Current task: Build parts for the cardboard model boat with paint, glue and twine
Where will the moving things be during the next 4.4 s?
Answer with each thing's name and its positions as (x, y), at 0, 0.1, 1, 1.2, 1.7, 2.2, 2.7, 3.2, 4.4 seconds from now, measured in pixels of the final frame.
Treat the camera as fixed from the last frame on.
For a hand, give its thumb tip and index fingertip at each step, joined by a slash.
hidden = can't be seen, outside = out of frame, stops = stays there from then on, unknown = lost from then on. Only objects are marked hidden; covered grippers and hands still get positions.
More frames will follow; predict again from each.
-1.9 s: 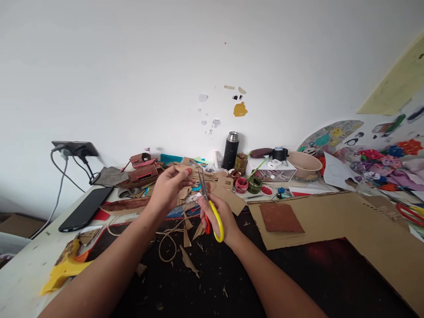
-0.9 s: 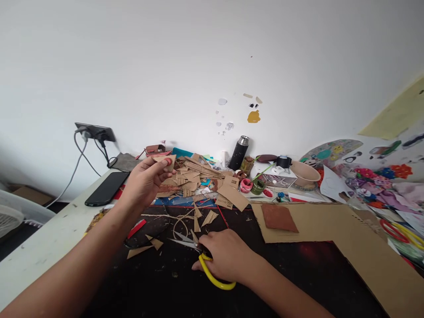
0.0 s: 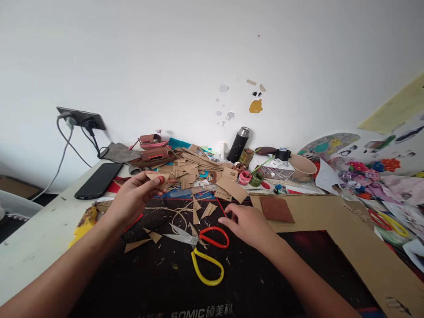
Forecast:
red pencil: (221, 208) (222, 209) (233, 201) (234, 209) (229, 208) (232, 212) (219, 190) (218, 205) (218, 205)
small tan cardboard piece: (158, 178) (163, 180) (184, 191) (185, 191) (188, 192) (195, 191) (187, 189) (185, 192) (190, 196)
tiny red-brown painted cardboard piece: (162, 179) (167, 183) (188, 194) (189, 193) (192, 194) (198, 194) (190, 190) (189, 194) (193, 198)
left hand: (164, 178)/(162, 178) (170, 182)/(169, 181) (193, 192)/(189, 192) (194, 192)/(190, 193) (196, 192)/(191, 193) (203, 192)/(198, 194) (195, 188)/(190, 192) (193, 190)/(187, 193) (199, 194)/(190, 197)
right hand: (219, 220)/(224, 217) (221, 218)/(227, 215) (238, 205)/(235, 207) (237, 207)/(235, 210) (231, 205)/(230, 208) (224, 209)/(226, 216) (208, 184)/(202, 189) (202, 197)/(199, 202) (204, 196)/(199, 201)

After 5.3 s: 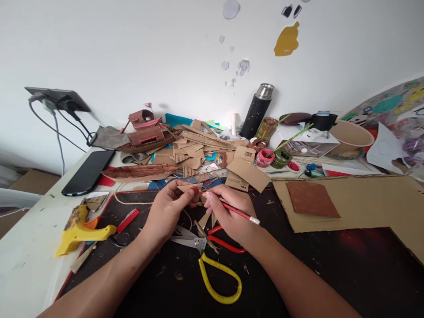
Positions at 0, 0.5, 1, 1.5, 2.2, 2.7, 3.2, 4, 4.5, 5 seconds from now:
red pencil: (230, 207) (229, 208) (229, 209) (225, 213) (229, 208) (227, 210) (225, 215) stops
right hand: (208, 193)/(205, 203) (208, 195)/(204, 202) (206, 197)/(203, 205) (201, 200)/(197, 207) (207, 195)/(203, 202) (204, 198)/(201, 206) (201, 202)/(196, 209) stops

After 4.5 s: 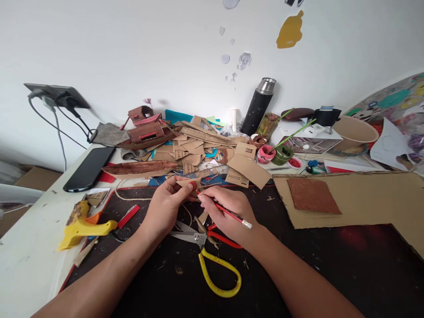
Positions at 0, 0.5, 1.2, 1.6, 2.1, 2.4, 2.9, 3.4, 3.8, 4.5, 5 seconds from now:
red pencil: (225, 210) (223, 211) (228, 205) (231, 200) (230, 201) (229, 201) (229, 202) (228, 203) stops
small tan cardboard piece: (189, 183) (189, 183) (190, 185) (191, 186) (191, 186) (191, 187) (192, 188) (193, 189) (193, 190) stops
tiny red-brown painted cardboard piece: (193, 185) (193, 186) (195, 187) (197, 189) (197, 189) (197, 190) (198, 192) (198, 193) hidden hidden hidden
left hand: (198, 182)/(192, 184) (198, 182)/(192, 184) (200, 184)/(193, 185) (202, 186)/(195, 188) (203, 186)/(195, 189) (204, 188)/(196, 189) (203, 191)/(197, 190) (202, 193)/(197, 192) (199, 195)/(198, 193) stops
right hand: (202, 197)/(198, 204) (200, 198)/(196, 205) (206, 191)/(202, 198) (208, 188)/(206, 198) (208, 189)/(206, 198) (207, 189)/(205, 198) (207, 189)/(205, 199) (205, 191)/(204, 201) (202, 194)/(201, 202) (205, 191)/(204, 201) (203, 193)/(202, 203)

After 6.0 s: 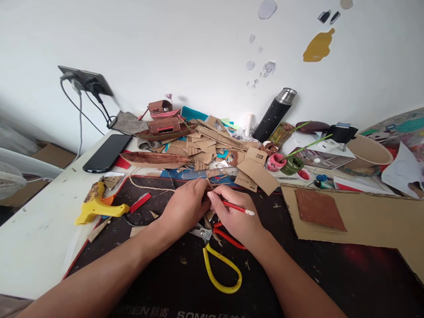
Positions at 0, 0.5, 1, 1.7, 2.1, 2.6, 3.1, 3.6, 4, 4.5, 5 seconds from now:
red pencil: (231, 205) (235, 201) (247, 192) (233, 197) (234, 195) (235, 196) (233, 197) (240, 208) (233, 214) stops
small tan cardboard piece: (208, 187) (208, 186) (202, 180) (206, 183) (208, 185) (209, 191) (211, 191) (203, 175) stops
left hand: (204, 196)/(208, 195) (207, 194)/(207, 195) (212, 180)/(205, 182) (217, 185)/(208, 184) (219, 188)/(211, 186) (219, 197)/(211, 195) (216, 200)/(208, 196) (208, 174)/(200, 177) (209, 178)/(202, 180) stops
right hand: (211, 193)/(210, 204) (215, 190)/(213, 199) (228, 177)/(221, 184) (211, 189)/(209, 190) (212, 191)/(215, 194) (212, 198)/(216, 201) (211, 196)/(212, 200) (218, 192)/(212, 201) (211, 199)/(203, 204) stops

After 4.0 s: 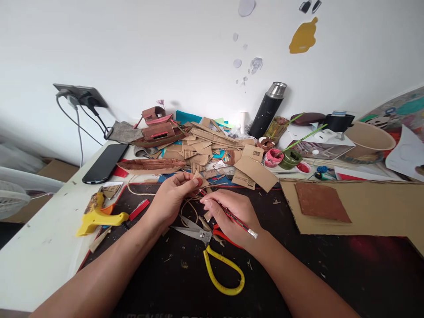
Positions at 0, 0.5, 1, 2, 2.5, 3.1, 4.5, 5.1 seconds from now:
red pencil: (229, 214) (228, 213) (228, 211) (232, 211) (232, 201) (223, 206) (236, 194) (264, 177)
small tan cardboard piece: (199, 178) (201, 179) (201, 179) (201, 179) (207, 185) (210, 193) (217, 194) (262, 216)
tiny red-brown painted cardboard piece: (199, 182) (201, 183) (201, 183) (200, 182) (206, 188) (209, 187) (220, 180) (248, 161)
left hand: (204, 179)/(198, 182) (205, 180)/(198, 183) (205, 179)/(198, 183) (205, 179)/(198, 183) (211, 186)/(203, 188) (216, 193)/(206, 194) (215, 190)/(208, 188) (250, 204)/(244, 206)
right hand: (206, 200)/(199, 206) (206, 200)/(200, 207) (208, 198)/(202, 205) (210, 195)/(204, 203) (214, 191)/(211, 185) (210, 197)/(205, 191) (221, 185)/(222, 182) (249, 165)/(246, 162)

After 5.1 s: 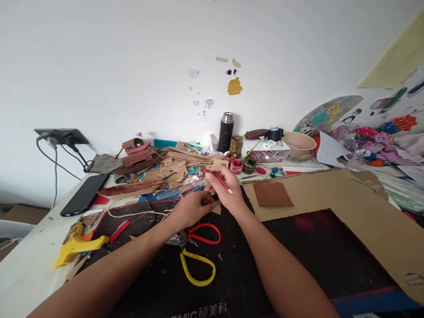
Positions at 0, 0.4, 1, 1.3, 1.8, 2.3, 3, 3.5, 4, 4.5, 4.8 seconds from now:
red pencil: (220, 180) (222, 180) (216, 185) (214, 187) (213, 188) (207, 195) (201, 204) (206, 198) stops
tiny red-brown painted cardboard piece: (207, 170) (207, 170) (202, 176) (201, 176) (199, 178) (191, 186) (190, 193) (187, 191) stops
narrow tan cardboard scrap: hidden hidden hidden (177, 178) (187, 183) (186, 187) stops
left hand: (216, 205)/(213, 208) (206, 197)/(208, 197) (172, 184)/(173, 183) (170, 184)/(172, 182) (180, 183)/(180, 185) (184, 191)/(187, 192) (190, 191)/(188, 187) (188, 187)/(185, 186) (189, 191)/(189, 186) (189, 193)/(188, 190) (189, 192)/(187, 189)
right hand: (206, 173)/(207, 172) (207, 172)/(208, 172) (201, 177)/(203, 177) (201, 179)/(202, 178) (198, 181)/(199, 180) (192, 190)/(193, 188) (188, 196)/(188, 194) stops

